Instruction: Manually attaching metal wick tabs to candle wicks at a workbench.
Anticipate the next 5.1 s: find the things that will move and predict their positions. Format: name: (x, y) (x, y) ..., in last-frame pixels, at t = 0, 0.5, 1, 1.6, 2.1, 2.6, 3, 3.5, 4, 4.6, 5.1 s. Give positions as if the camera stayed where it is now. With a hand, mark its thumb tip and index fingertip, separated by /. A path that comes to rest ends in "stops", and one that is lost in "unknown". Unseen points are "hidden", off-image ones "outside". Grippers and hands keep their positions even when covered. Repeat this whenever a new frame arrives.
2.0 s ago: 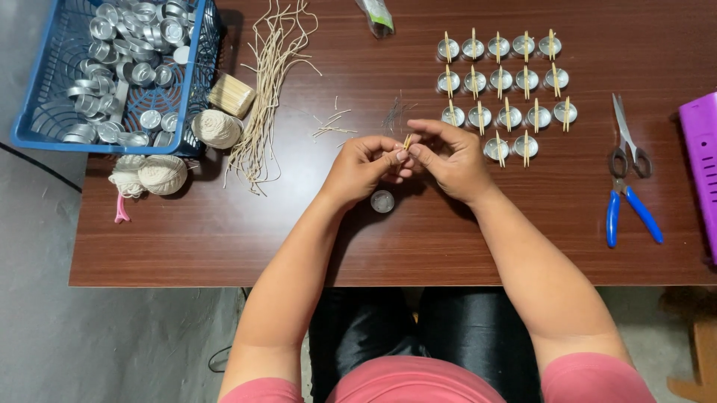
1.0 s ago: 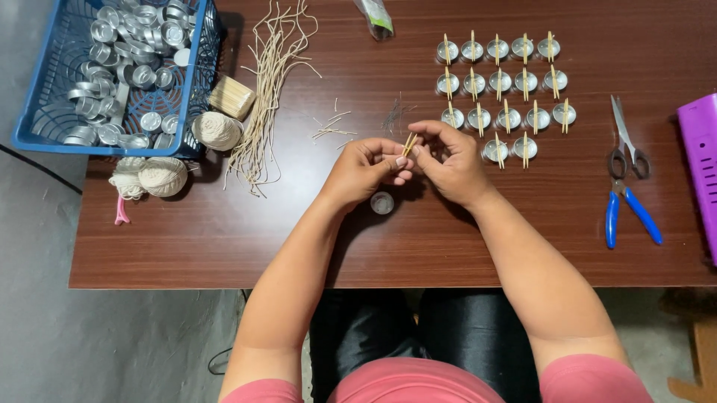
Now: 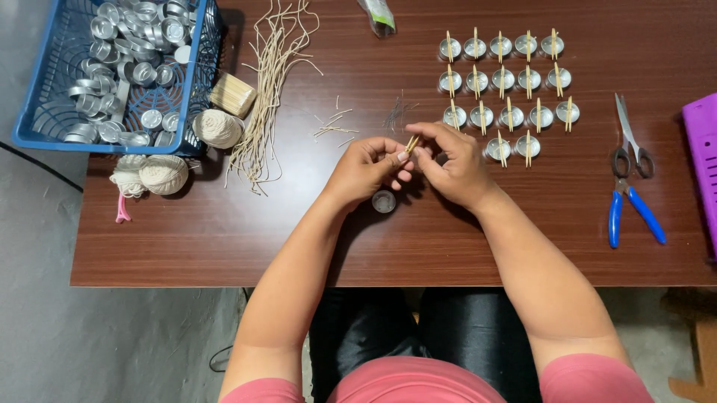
left hand: (409, 153)/(411, 154) (408, 152)/(410, 152) (408, 153)/(407, 149) (408, 151)/(407, 149) (406, 151)/(407, 150) (410, 159)/(410, 159) (411, 160)/(412, 161) (415, 159)/(410, 144) (422, 157)/(418, 142) (409, 151)/(410, 139) (412, 155)/(415, 154)
right hand: (415, 146)/(409, 127) (417, 145)/(411, 121) (413, 148)/(406, 135) (417, 149)/(397, 135) (416, 142)/(408, 125) (413, 149)/(409, 147) (414, 150)/(412, 152) (415, 142)/(414, 147) (414, 142)/(411, 148) (418, 135)/(414, 137) (416, 134)/(415, 138)

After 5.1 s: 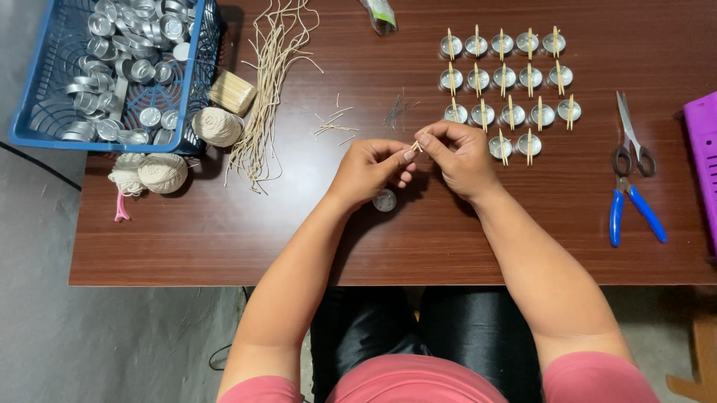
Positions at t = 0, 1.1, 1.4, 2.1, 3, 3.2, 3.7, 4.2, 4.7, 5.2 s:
pair of wooden toothpicks: (413, 147) (414, 142) (414, 142) (418, 147) (420, 151) (421, 151) (420, 152) (420, 146) (378, 111) (369, 108)
left hand: (413, 153)/(416, 151) (413, 149)/(415, 155) (412, 149)/(415, 155) (416, 152)/(420, 157) (414, 156)/(423, 156) (416, 158)/(423, 161) (416, 157)/(421, 162) (416, 152)/(423, 155) (373, 121)/(381, 121) (368, 118)/(375, 122)
right hand: (417, 132)/(416, 136) (424, 141)/(433, 113) (419, 141)/(419, 116) (425, 130)/(417, 131) (425, 129)/(420, 136) (426, 129)/(421, 139) (426, 132)/(421, 142) (425, 127)/(421, 136) (447, 102)/(439, 94) (423, 99)/(424, 102)

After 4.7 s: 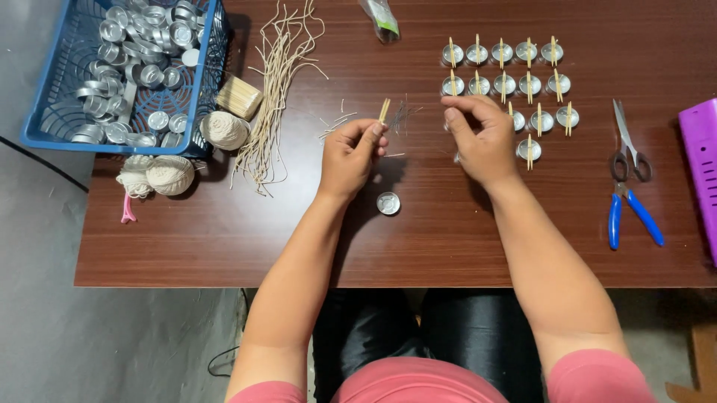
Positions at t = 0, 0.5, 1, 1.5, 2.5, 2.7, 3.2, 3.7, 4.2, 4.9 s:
pair of wooden toothpicks: (382, 116) (374, 113) (375, 112) (368, 110) (398, 126) (398, 127) (390, 126) (424, 154) (430, 166) (433, 167)
left hand: (378, 126)/(386, 126) (373, 122)/(380, 127) (373, 121)/(382, 121) (366, 119)/(375, 121) (398, 136)/(406, 141) (398, 137)/(406, 142) (388, 134)/(397, 139) (418, 157)/(424, 164) (424, 171)/(427, 180) (425, 170)/(425, 179)
right hand: (450, 108)/(443, 100) (425, 105)/(426, 109) (428, 112)/(435, 107) (431, 105)/(428, 101) (409, 180)/(414, 184) (407, 181)/(411, 177) (407, 179)/(401, 171) (440, 148)/(433, 136) (430, 174)/(422, 160) (427, 175)/(423, 167)

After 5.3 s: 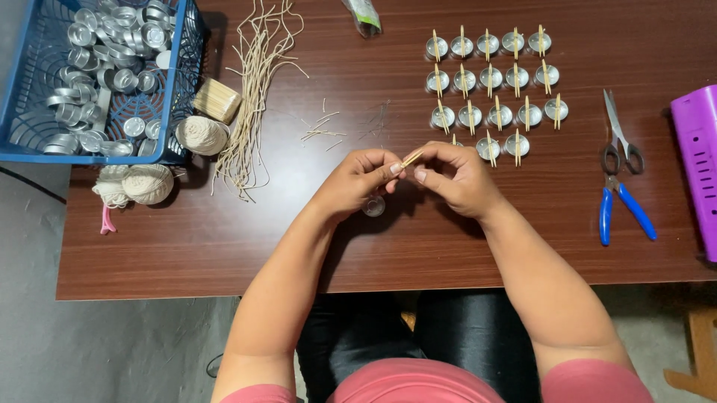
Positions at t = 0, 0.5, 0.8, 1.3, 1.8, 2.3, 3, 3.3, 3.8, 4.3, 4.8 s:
left hand: (401, 166)/(403, 176) (406, 175)/(408, 186) (408, 177)/(410, 188) (406, 180)/(410, 190) (403, 177)/(406, 187) (402, 169)/(403, 179) (404, 177)/(405, 186) (403, 177)/(415, 164) (401, 169)/(410, 158) (399, 157)/(406, 150) (397, 153)/(406, 147)
right hand: (411, 173)/(403, 163) (433, 165)/(406, 166) (409, 177)/(405, 170) (406, 184)/(406, 171) (405, 189)/(405, 171) (406, 173)/(401, 162) (409, 168)/(408, 165) (411, 165)/(411, 163) (413, 162)/(418, 158) (413, 162)/(413, 159) (413, 154)/(411, 155)

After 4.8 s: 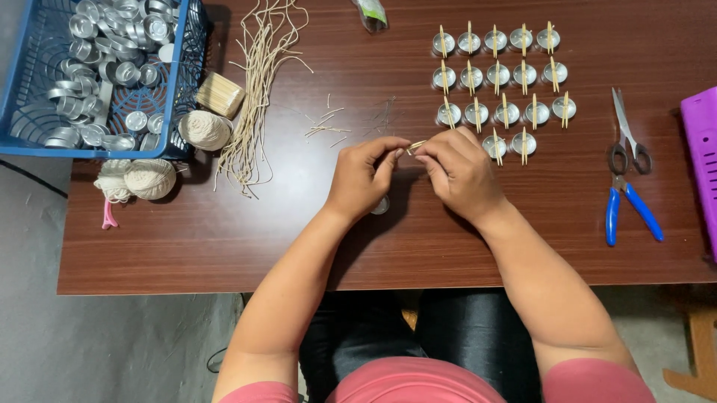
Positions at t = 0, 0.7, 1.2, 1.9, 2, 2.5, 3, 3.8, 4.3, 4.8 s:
pair of wooden toothpicks: (411, 148) (424, 174) (410, 145) (420, 166) (423, 169) (422, 159) (420, 156) (420, 153) (410, 149) (411, 159)
short piece of cream wick: (408, 151) (419, 179) (408, 150) (417, 171) (420, 174) (417, 166) (416, 162) (418, 162) (406, 152) (412, 161)
left hand: (402, 150)/(411, 144) (410, 169)/(422, 169) (400, 147)/(410, 143) (406, 167)/(418, 164) (407, 167)/(421, 167) (407, 159)/(418, 158) (406, 155)/(417, 154) (402, 155)/(415, 158) (395, 149)/(405, 147) (404, 154)/(413, 149)
right hand: (419, 152)/(417, 152) (424, 156)/(426, 166) (413, 154)/(412, 153) (419, 155)/(417, 158) (426, 159)/(425, 162) (440, 136)/(432, 137) (421, 157)/(418, 153) (426, 156)/(420, 167) (427, 157)/(441, 146) (417, 157)/(416, 153)

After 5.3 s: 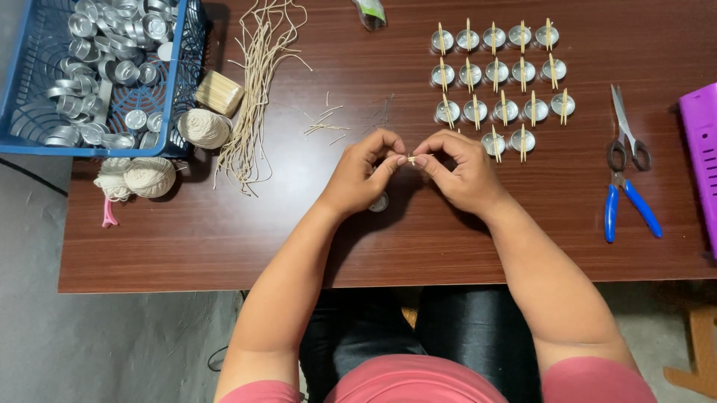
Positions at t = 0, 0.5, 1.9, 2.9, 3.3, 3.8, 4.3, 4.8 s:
pair of wooden toothpicks: (410, 159) (407, 160) (378, 197) stops
short piece of cream wick: (412, 161) (407, 161) hidden hidden (378, 199) stops
left hand: (402, 158)/(404, 151) (403, 157)/(402, 150) (369, 150)/(367, 155) (361, 162)/(361, 155) (376, 214)/(374, 193) (361, 205)/(369, 201) stops
right hand: (417, 154)/(417, 155) (412, 161)/(409, 157) (394, 194)/(386, 189) (394, 196)/(384, 187) (392, 195)/(385, 193) stops

